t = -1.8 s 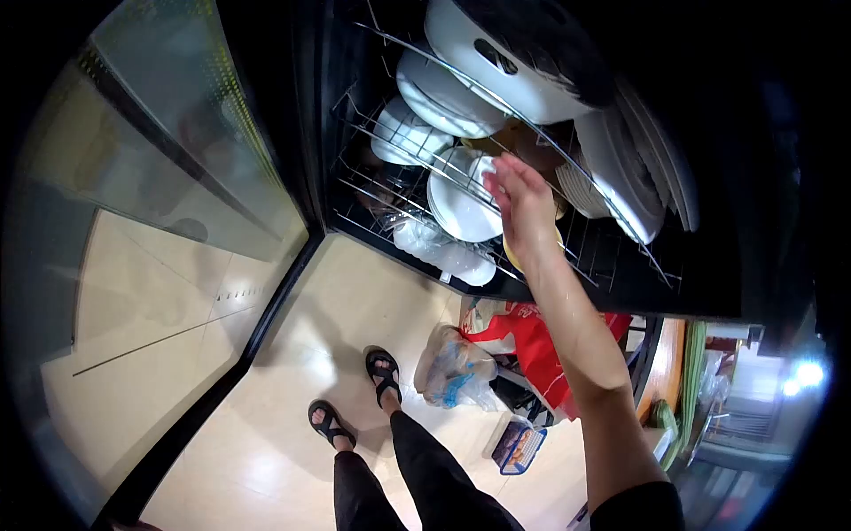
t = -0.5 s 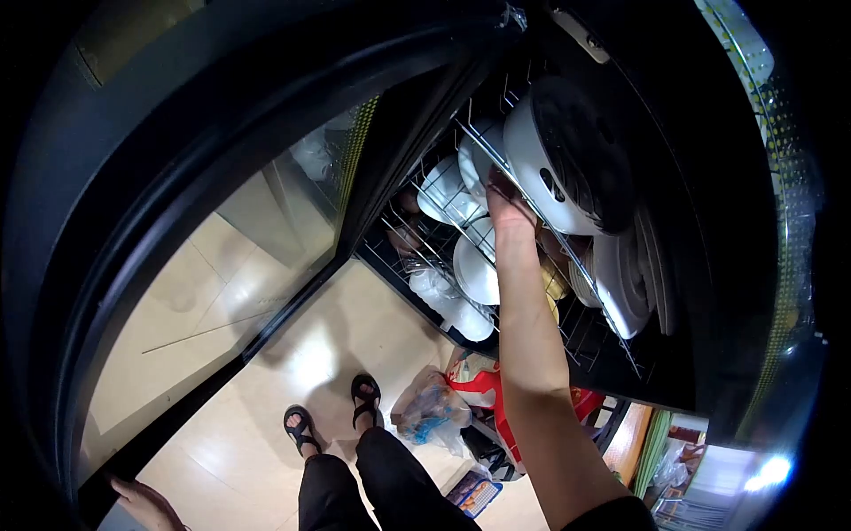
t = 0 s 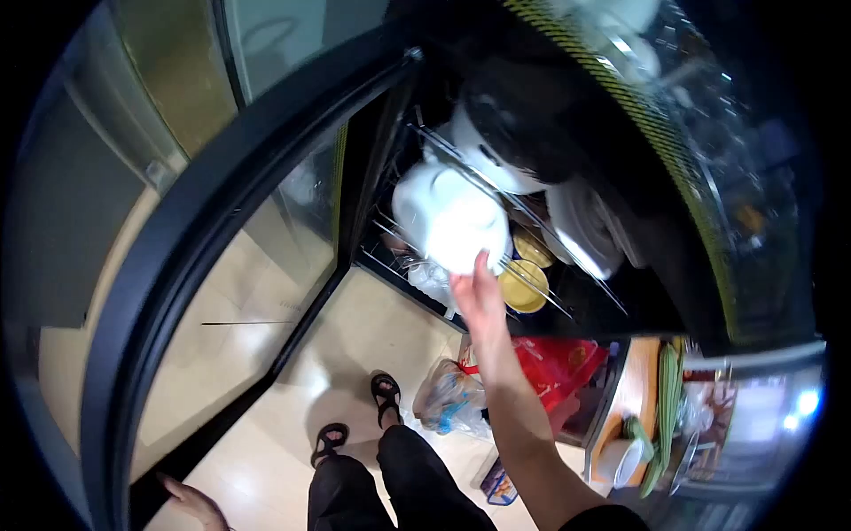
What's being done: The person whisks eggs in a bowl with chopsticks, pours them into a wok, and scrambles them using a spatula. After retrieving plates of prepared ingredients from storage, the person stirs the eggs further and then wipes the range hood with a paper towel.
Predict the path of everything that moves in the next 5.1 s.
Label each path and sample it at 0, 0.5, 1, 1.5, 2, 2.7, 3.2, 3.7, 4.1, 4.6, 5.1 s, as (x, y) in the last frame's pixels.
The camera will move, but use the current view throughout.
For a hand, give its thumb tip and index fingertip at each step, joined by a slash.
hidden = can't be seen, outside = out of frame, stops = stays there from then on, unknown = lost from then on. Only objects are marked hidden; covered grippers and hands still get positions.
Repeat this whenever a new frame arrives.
white plate: (451, 219) outside outside hidden hidden hidden hidden hidden hidden hidden hidden
left hand: (161, 476)/(152, 470) outside outside unknown
right hand: (487, 252)/(474, 235) outside unknown

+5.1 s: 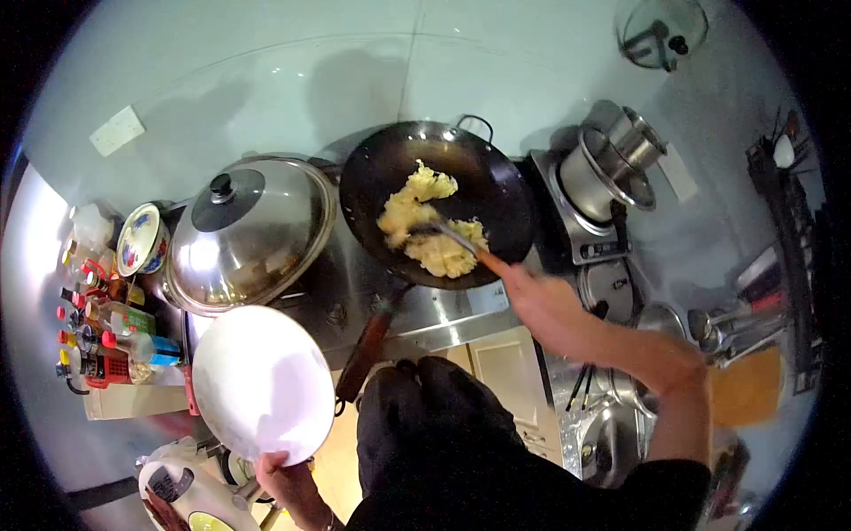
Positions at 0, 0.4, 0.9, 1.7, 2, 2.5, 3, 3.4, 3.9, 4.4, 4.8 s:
white plate: (263, 385) (274, 385) (264, 403) (266, 402) (272, 393) (267, 396) (256, 396) (255, 391) (257, 395) (251, 392) (254, 400)
metal spatula with wooden handle: (465, 243) (471, 215) (522, 193) (476, 210) (482, 207) (545, 205) (518, 188) (527, 216) (498, 245) (487, 211) (492, 226)
scrambled eggs: (428, 226) (431, 227) (429, 206) (424, 212) (435, 216) (440, 221) (422, 208) (410, 219) (401, 197) (437, 193) (431, 208)
left hand: (277, 457)/(271, 427) (279, 458)/(269, 432) (274, 472)/(264, 445) (278, 470)/(268, 448) (279, 463)/(261, 439) (276, 466)/(263, 442) (272, 466)/(254, 439) (270, 463)/(251, 435) (275, 467)/(255, 443) (260, 467)/(246, 444) (251, 469)/(252, 478)
right hand: (527, 299)/(513, 286) (526, 260)/(519, 243) (586, 181)/(588, 178) (525, 237)/(521, 226) (531, 242)/(525, 230) (591, 181)/(609, 172) (553, 185)/(575, 167) (575, 186)/(586, 179) (563, 218)/(591, 213) (540, 220)/(544, 219) (535, 238)/(538, 234)

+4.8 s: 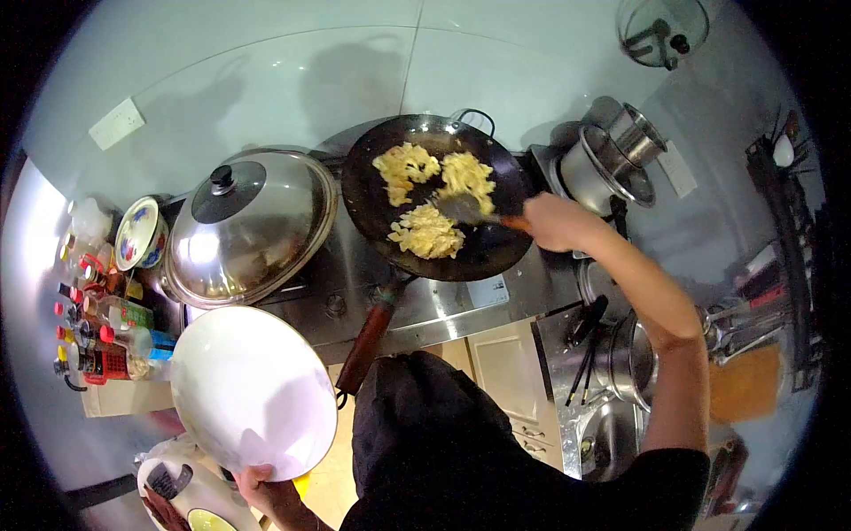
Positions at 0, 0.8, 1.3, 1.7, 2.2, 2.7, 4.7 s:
white plate: (254, 393) (287, 398) (367, 416) (462, 389) (546, 312) (553, 297) (553, 297)
metal spatula with wooden handle: (492, 218) (480, 223) (480, 224) (531, 255) (563, 284) (529, 200) (493, 252)
scrambled eggs: (431, 200) (447, 211) (463, 213) (496, 218) (544, 219) (495, 217) (445, 201)
left hand: (250, 464)/(252, 473) (277, 476)/(269, 460) (331, 484)/(322, 454) (434, 436)/(433, 407) (553, 337)/(552, 324) (469, 390)/(462, 375) (401, 497)/(398, 473)
right hand: (534, 231)/(537, 227) (532, 242)/(535, 243) (524, 271)/(520, 252) (571, 311)/(572, 290) (593, 360)/(600, 336) (563, 249)/(560, 232) (531, 404)/(531, 405)

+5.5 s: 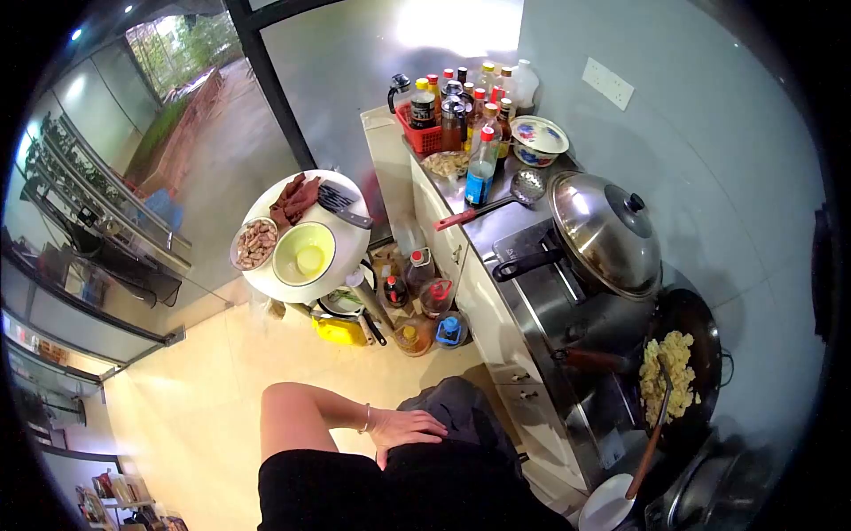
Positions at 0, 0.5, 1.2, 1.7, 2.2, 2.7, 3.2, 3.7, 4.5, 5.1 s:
metal spatula with wooden handle: (660, 422) (665, 413) (658, 431) (655, 442) (699, 373) (688, 355) (700, 349) (699, 366) (691, 376) (677, 356)
yellow-green bowl: (303, 254) (300, 258) (690, 264) (724, 315) (729, 323) (736, 306) (738, 319) (740, 327) (742, 334) (697, 253)
left hand: (380, 471)/(443, 441) (293, 259)/(299, 263) (657, 249)/(665, 219) (704, 291)/(735, 291) (714, 301)/(742, 290) (719, 292)/(732, 281) (724, 298)/(744, 284) (719, 305)/(751, 305) (719, 311)/(747, 325) (672, 261)/(673, 239)
right hand: (539, 482)/(539, 486) (644, 472)/(658, 468) (631, 492)/(652, 481) (619, 512)/(644, 503) (663, 463)/(690, 452) (654, 452)/(681, 441) (660, 454)/(692, 440) (659, 454)/(687, 443) (688, 456)/(700, 443) (679, 422)/(689, 402)

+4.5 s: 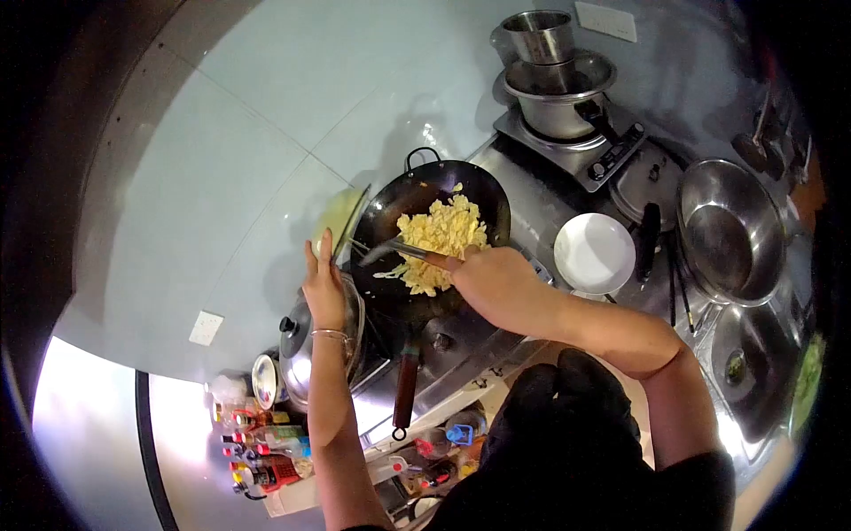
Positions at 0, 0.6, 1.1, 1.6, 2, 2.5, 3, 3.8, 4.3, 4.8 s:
metal spatula with wooden handle: (415, 252) (403, 253) (398, 254) (431, 209) (426, 237) (416, 206) (393, 242) (399, 227) (383, 234) (408, 255)
yellow-green bowl: (340, 226) (283, 316) outside outside stops
scrambled eggs: (440, 239) (440, 239) (440, 239) (431, 251) (436, 242) (430, 243) (425, 248) (416, 248) (410, 249) (422, 242)
left hand: (329, 265)/(325, 231) (294, 349)/(282, 340) outside outside (478, 487)/(469, 466) (499, 490)/(497, 478) (497, 495)/(492, 478) (496, 502)/(489, 483) (489, 502)/(481, 486) (485, 500)/(474, 479)
right hand: (468, 283)/(455, 262) (467, 250)/(443, 243) (451, 226)/(417, 236) (476, 162)/(457, 159) (445, 215)/(453, 204) (445, 167)/(448, 157) (436, 231)/(423, 224) (430, 196)/(431, 186) (419, 202)/(416, 194) (452, 250)/(448, 246)

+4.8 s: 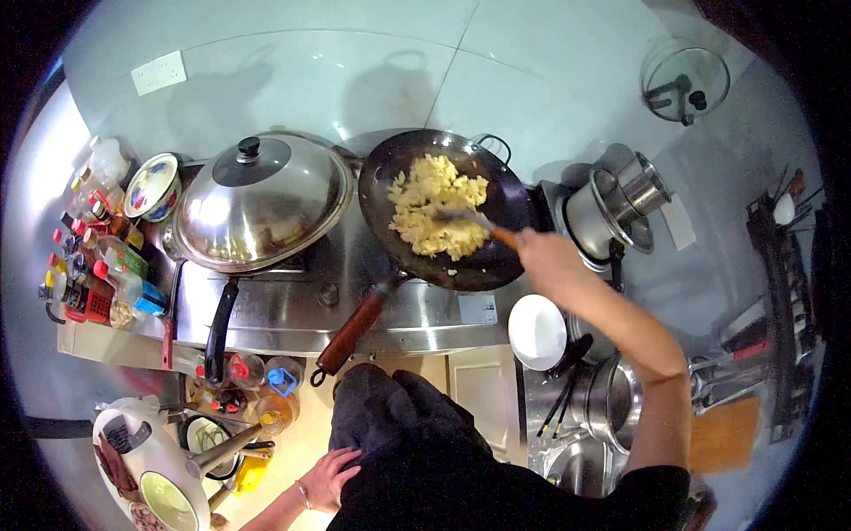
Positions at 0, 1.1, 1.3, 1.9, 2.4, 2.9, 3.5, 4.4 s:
metal spatula with wooden handle: (485, 224) (497, 207) (486, 214) (471, 239) (539, 196) (472, 218) (474, 236) (475, 234)
scrambled eggs: (437, 207) (445, 203) (445, 207) (444, 210) (445, 206) (450, 228) (453, 229) (441, 228)
right hand: (532, 261)/(530, 254) (558, 238)/(533, 216) (539, 252)/(518, 234) (525, 292)/(515, 271) (586, 195)/(591, 203) (543, 249)/(539, 237) (548, 282)/(541, 260) (527, 279)/(520, 261)

